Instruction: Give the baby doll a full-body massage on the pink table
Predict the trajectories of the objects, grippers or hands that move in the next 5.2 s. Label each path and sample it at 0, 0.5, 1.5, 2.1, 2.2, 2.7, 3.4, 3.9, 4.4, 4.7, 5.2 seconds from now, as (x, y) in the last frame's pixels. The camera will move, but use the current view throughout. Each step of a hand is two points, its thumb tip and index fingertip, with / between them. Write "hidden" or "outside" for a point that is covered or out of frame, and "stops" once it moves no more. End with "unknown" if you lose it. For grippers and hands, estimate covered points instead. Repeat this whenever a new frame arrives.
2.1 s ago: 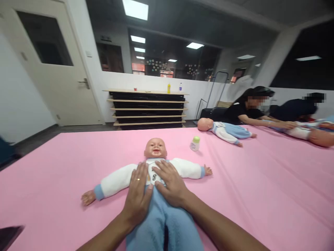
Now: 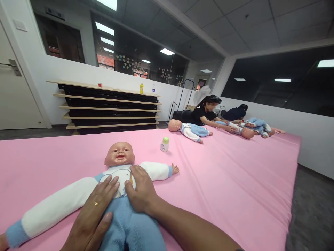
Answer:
left hand: (111, 210)/(118, 185) (111, 201)/(113, 178) (110, 200)/(111, 178) (112, 201)/(119, 182) (112, 199)/(118, 180) (108, 205)/(112, 181) (111, 200)/(113, 179) (114, 204)/(118, 181) (110, 207)/(113, 182) (114, 203)/(118, 181) (111, 206)/(113, 182)
right hand: (126, 182)/(130, 167) (121, 189)/(120, 175) (121, 189)/(120, 172) (119, 198)/(108, 188) (119, 196)/(109, 184) (128, 188)/(124, 177) (125, 187)/(122, 175) (119, 195)/(113, 187) (122, 198)/(118, 191) (118, 196)/(112, 186) (124, 194)/(120, 180)

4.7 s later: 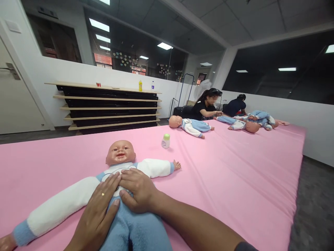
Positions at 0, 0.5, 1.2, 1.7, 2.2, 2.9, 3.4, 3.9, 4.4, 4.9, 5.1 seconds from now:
left hand: (117, 201)/(120, 179) (115, 204)/(115, 180) (116, 196)/(115, 176) (121, 220)/(121, 185) (118, 199)/(118, 177) (115, 200)/(118, 178) (112, 202)/(112, 179) (113, 194)/(114, 175) (115, 201)/(119, 179) (111, 195)/(111, 176) (110, 200)/(108, 178)
right hand: (120, 194)/(114, 184) (126, 191)/(122, 178) (124, 188)/(122, 171) (121, 202)/(110, 193) (125, 187)/(120, 173) (122, 193)/(115, 182) (126, 192)/(120, 182) (129, 181)/(127, 169) (122, 194)/(116, 184) (129, 182)/(130, 168) (125, 190)/(123, 177)

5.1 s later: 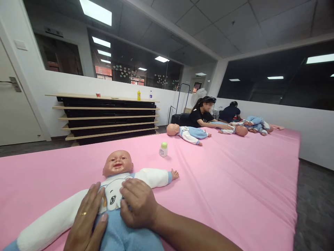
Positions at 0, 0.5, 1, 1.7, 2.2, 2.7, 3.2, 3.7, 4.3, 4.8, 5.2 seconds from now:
left hand: (105, 215)/(104, 190) (108, 210)/(111, 189) (108, 210)/(111, 189) (110, 221)/(116, 194) (108, 208)/(108, 186) (109, 217)/(118, 194) (109, 216)/(119, 193) (110, 214)/(118, 192) (107, 209)/(108, 187) (113, 209)/(115, 186) (113, 228)/(120, 196)
right hand: (122, 203)/(120, 189) (122, 197)/(121, 182) (124, 196)/(122, 181) (116, 213)/(110, 206) (124, 197)/(120, 184) (121, 206)/(111, 200) (122, 202)/(114, 196) (123, 200)/(116, 192) (127, 193)/(125, 182) (117, 205)/(113, 188) (118, 214)/(112, 208)

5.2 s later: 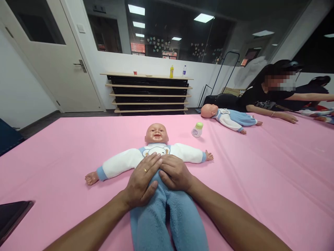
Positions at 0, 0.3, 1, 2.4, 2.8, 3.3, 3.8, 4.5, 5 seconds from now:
left hand: (156, 180)/(162, 160) (156, 172)/(159, 153) (153, 170)/(155, 152) (156, 176)/(163, 159) (153, 168)/(155, 153) (150, 166)/(149, 150) (153, 166)/(153, 151) (150, 163)/(150, 150) (147, 156)/(146, 147)
right hand: (160, 173)/(155, 167) (155, 174)/(150, 157) (156, 177)/(149, 165) (164, 163)/(162, 150) (160, 165)/(157, 154) (165, 162)/(163, 150) (162, 161)/(160, 149) (165, 158)/(163, 147) (168, 157)/(166, 145)

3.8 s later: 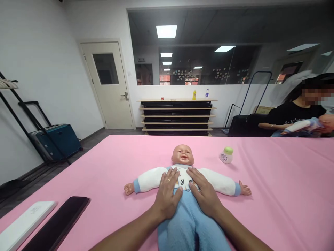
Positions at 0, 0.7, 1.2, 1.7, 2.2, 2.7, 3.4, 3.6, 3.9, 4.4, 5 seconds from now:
left hand: (181, 188)/(181, 172) (178, 184)/(178, 171) (176, 176)/(174, 167) (182, 144)/(180, 141) (181, 148)/(180, 145) unknown
right hand: (190, 184)/(187, 171) (193, 182)/(190, 169) (196, 180)/(194, 168) (190, 145)/(189, 143) (185, 147)/(185, 143) (187, 147)/(185, 143) (188, 146)/(186, 144) (187, 147)/(186, 144) (189, 147)/(187, 144) (184, 164)/(191, 146) (189, 162)/(192, 148)

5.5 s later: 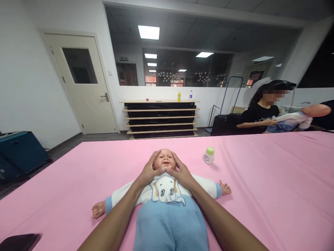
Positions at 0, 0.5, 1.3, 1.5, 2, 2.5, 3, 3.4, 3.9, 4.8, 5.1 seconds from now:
left hand: (164, 169)/(160, 151) (165, 171)/(160, 151) (162, 168)/(160, 151) (163, 172)/(160, 151) (165, 171)/(160, 150) (164, 167)/(160, 150) (161, 162)/(160, 151) (159, 160)/(159, 151) (164, 166)/(159, 150) (159, 162)/(158, 151) (159, 161)/(158, 151)
right hand: (168, 169)/(173, 152) (168, 169)/(174, 152) (171, 164)/(174, 153) (170, 166)/(174, 153) (168, 169)/(174, 153) (169, 167)/(174, 153) (172, 164)/(173, 153) (172, 163)/(174, 153) (168, 168)/(173, 153) (173, 163)/(174, 154) (173, 163)/(173, 154)

